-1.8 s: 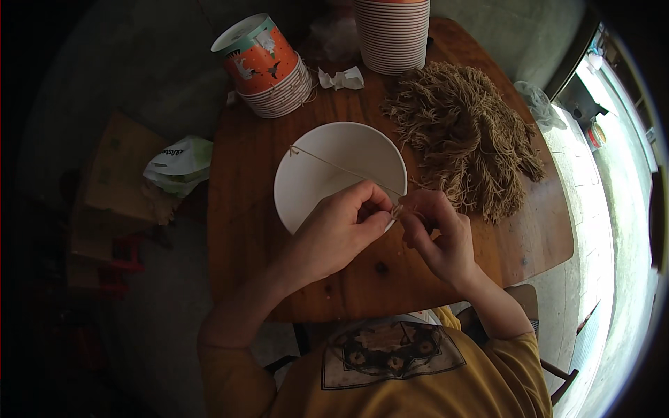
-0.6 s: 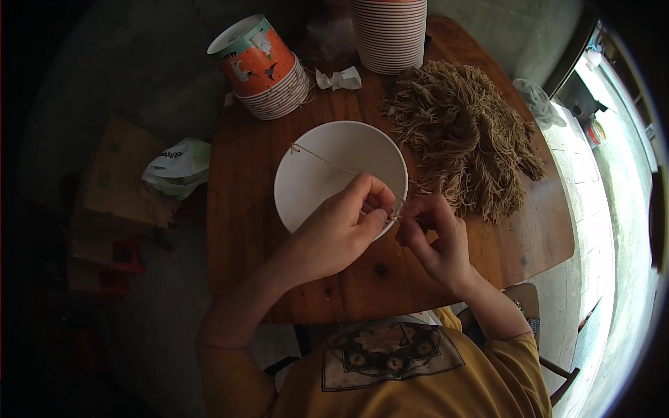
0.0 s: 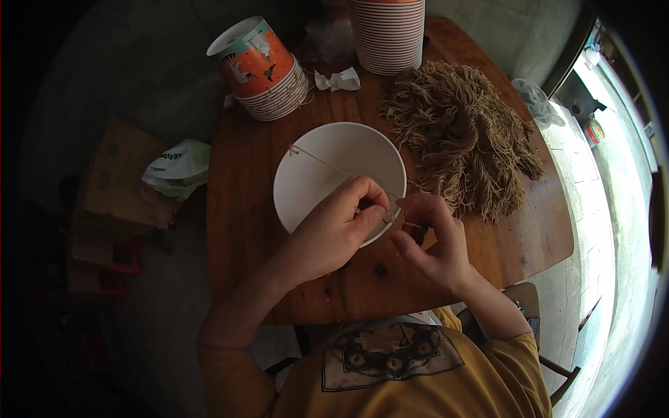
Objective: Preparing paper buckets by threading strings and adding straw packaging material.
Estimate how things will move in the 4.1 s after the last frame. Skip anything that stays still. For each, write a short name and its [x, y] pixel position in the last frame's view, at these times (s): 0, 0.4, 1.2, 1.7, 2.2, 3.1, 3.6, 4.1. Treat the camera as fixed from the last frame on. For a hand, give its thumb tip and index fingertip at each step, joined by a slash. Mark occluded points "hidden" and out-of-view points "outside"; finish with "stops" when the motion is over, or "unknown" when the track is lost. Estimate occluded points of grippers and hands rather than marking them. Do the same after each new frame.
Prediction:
piece of twine string: [349, 175] [348, 174] [345, 173] [351, 174] [355, 172] [332, 168] [326, 178] [353, 186]
right hand: [397, 230]/[405, 207] [392, 235]/[405, 213] [396, 231]/[406, 212] [401, 226]/[410, 215] [409, 230]/[414, 221] [407, 231]/[413, 227] [409, 243]/[409, 229] [396, 255]/[395, 248]

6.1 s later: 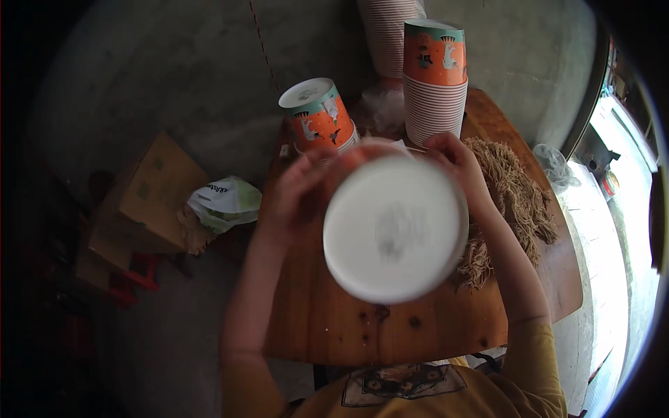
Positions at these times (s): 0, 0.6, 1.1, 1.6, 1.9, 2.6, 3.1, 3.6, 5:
orange printed paper bucket: [389, 217] [348, 62] [331, 86] [307, 94] [314, 112] stops
orange printed paper bucket: [435, 53] [435, 53] [435, 53] [435, 53] [435, 53] [434, 47] outside [346, 219] [350, 236]
left hand: [323, 165]/[333, 152] [301, 70]/[306, 61] [252, 94]/[248, 98] [316, 107]/[267, 92] [320, 133]/[279, 116] [313, 137]/[279, 122] [287, 164]/[264, 149] [359, 265]/[355, 249] [338, 288]/[348, 275]
right hand: [432, 153]/[428, 147] [433, 232]/[427, 228] [422, 252]/[415, 250] [449, 130]/[444, 129] [454, 61]/[463, 44] [427, 33]/[455, 25] outside [398, 254]/[392, 246] [599, 121]/[575, 97]

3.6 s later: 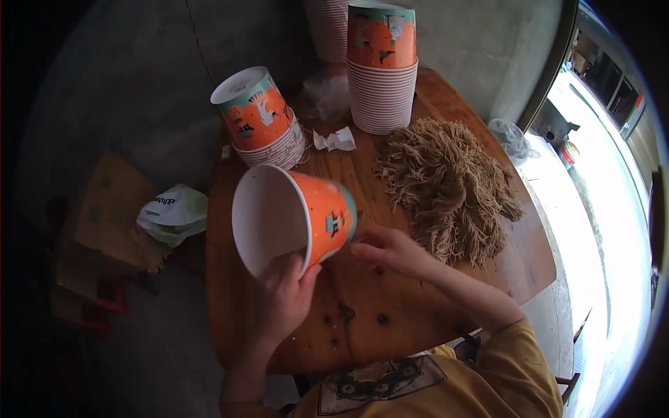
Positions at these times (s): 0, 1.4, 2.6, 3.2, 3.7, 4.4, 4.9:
orange printed paper bucket: [295, 222] [301, 239] [313, 223] [317, 222] [320, 223] [320, 226] [321, 230]
piece of twine string: hidden hidden [341, 261] [345, 250] [348, 247] [362, 239] [384, 239]
left hand: [315, 270]/[308, 254] [297, 296]/[305, 282] [317, 252]/[319, 232] [342, 258]/[341, 236] [348, 253]/[349, 227] [356, 241]/[361, 241] [358, 232]/[353, 235]
right hand: [355, 250]/[348, 242] [578, 103]/[551, 77] [348, 262]/[350, 257] [359, 247]/[364, 244] [358, 242]/[363, 239] [366, 245]/[378, 241] [400, 241]/[399, 232]

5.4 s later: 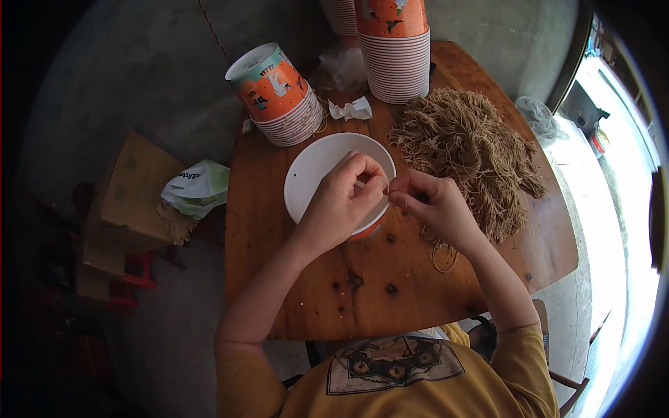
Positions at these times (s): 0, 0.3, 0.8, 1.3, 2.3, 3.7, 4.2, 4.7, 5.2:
orange printed paper bucket: [340, 185] [339, 186] [342, 193] [354, 194] [363, 195] [364, 194] [363, 195] [366, 190] [366, 190]
piece of twine string: [389, 193] [388, 186] [386, 184] [398, 198] [426, 200] [417, 209] stops
left hand: [378, 179]/[378, 179] [380, 193]/[383, 178] [392, 199]/[393, 198] [397, 195]/[407, 193] [420, 197]/[426, 196] [409, 210]/[406, 188] [409, 215]/[409, 194] [402, 214]/[406, 196] [410, 211]/[406, 205]
right hand: [395, 197]/[395, 193] [391, 194]/[389, 197] [412, 200]/[405, 186] [396, 186]/[391, 173] [438, 197]/[445, 183] [436, 213]/[433, 201] [419, 216]/[424, 205] stops

